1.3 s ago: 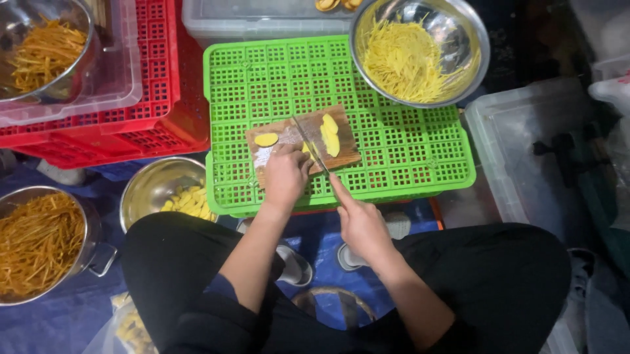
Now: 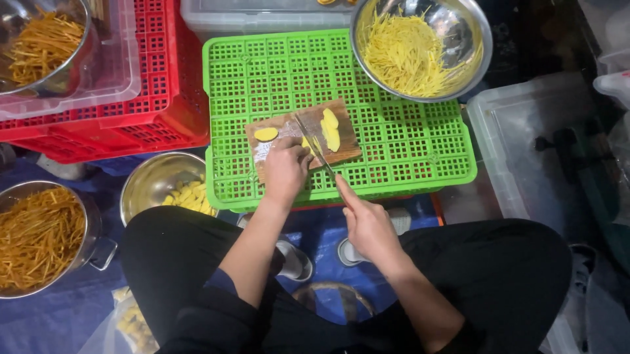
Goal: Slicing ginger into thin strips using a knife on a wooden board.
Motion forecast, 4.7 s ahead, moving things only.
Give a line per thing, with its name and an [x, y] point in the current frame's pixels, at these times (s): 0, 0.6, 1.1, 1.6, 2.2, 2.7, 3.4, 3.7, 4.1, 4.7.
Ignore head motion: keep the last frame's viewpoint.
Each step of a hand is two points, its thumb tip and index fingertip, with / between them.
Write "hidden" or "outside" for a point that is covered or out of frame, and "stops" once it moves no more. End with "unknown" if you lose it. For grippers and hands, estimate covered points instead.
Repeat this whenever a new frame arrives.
right hand: [348, 213]/[338, 176] [346, 214]/[335, 176] [341, 204]/[328, 165] [348, 214]/[338, 176] [346, 213]/[334, 176] [353, 213]/[341, 175] [349, 213]/[336, 177] [346, 203]/[332, 167] [351, 211]/[339, 175] [344, 200]/[330, 164]

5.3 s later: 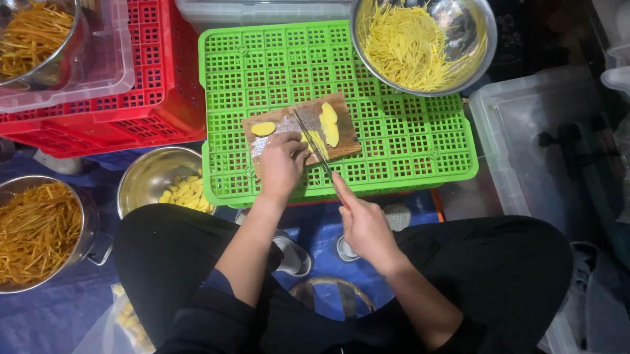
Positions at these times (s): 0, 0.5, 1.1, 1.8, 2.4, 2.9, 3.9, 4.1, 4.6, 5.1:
right hand: [345, 212]/[335, 174] [343, 214]/[333, 175] [338, 222]/[332, 181] [335, 220]/[329, 180] [336, 213]/[327, 171] [345, 219]/[335, 179] [349, 219]/[337, 181] [351, 216]/[339, 180] [341, 216]/[328, 176] [347, 210]/[338, 172]

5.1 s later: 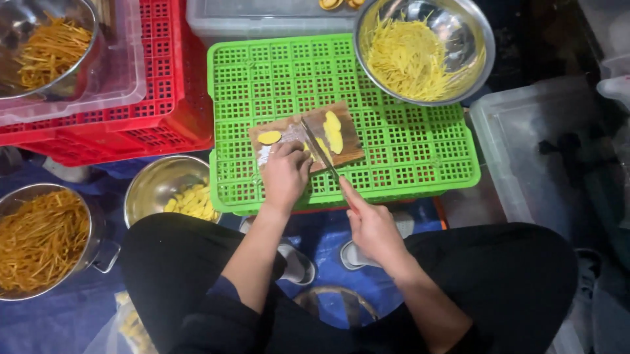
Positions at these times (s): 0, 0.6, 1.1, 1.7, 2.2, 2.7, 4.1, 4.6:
right hand: [352, 216]/[343, 178] [348, 222]/[337, 183] [349, 223]/[336, 184] [343, 210]/[334, 170] [348, 217]/[337, 178] [342, 207]/[330, 171] [355, 217]/[342, 179] [351, 220]/[336, 181]

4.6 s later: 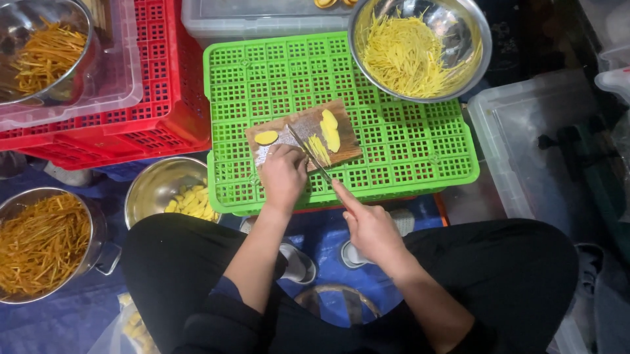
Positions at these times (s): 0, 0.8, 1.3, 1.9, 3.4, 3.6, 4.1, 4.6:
red-handled knife: [324, 173] [326, 172] [324, 171] [329, 171] [322, 164] [331, 163] [341, 158] [350, 161]
left hand: [305, 159]/[305, 158] [305, 161]/[304, 160] [305, 161]/[305, 158] [306, 162]/[307, 157] [308, 164]/[307, 159] [305, 162]/[306, 157] [295, 148]/[296, 145] [328, 135]/[332, 136]
right hand: [348, 219]/[332, 180] [350, 218]/[335, 181] [347, 215]/[331, 178] [354, 217]/[339, 180] [345, 205]/[329, 170] [355, 205]/[340, 170] [362, 200]/[350, 167] [365, 208]/[351, 164]

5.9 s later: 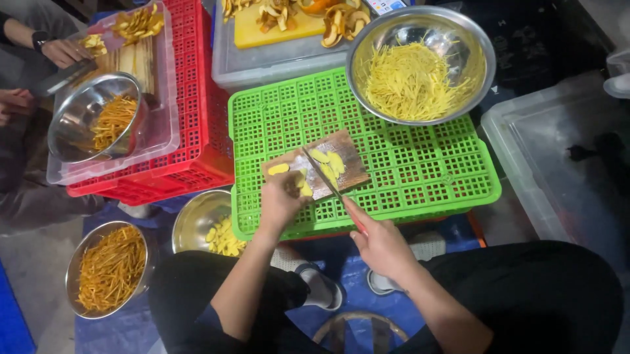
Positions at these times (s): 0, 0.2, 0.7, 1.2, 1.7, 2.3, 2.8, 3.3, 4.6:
red-handled knife: [335, 191] [336, 194] [334, 196] [332, 197] [330, 197] [331, 200] [329, 197] [326, 200] [324, 200]
left hand: [312, 201]/[301, 177] [315, 197]/[310, 177] [312, 196]/[304, 183] [312, 196]/[303, 191] [314, 190]/[308, 181] [315, 192]/[308, 184] [312, 195]/[304, 178] [313, 188]/[309, 185] [314, 188]/[309, 183]
right hand: [356, 238]/[344, 195] [354, 243]/[344, 201] [352, 248]/[339, 204] [356, 248]/[340, 207] [356, 245]/[342, 205] [356, 248]/[344, 210] [352, 245]/[343, 206] [350, 246]/[338, 208] [349, 246]/[336, 209]

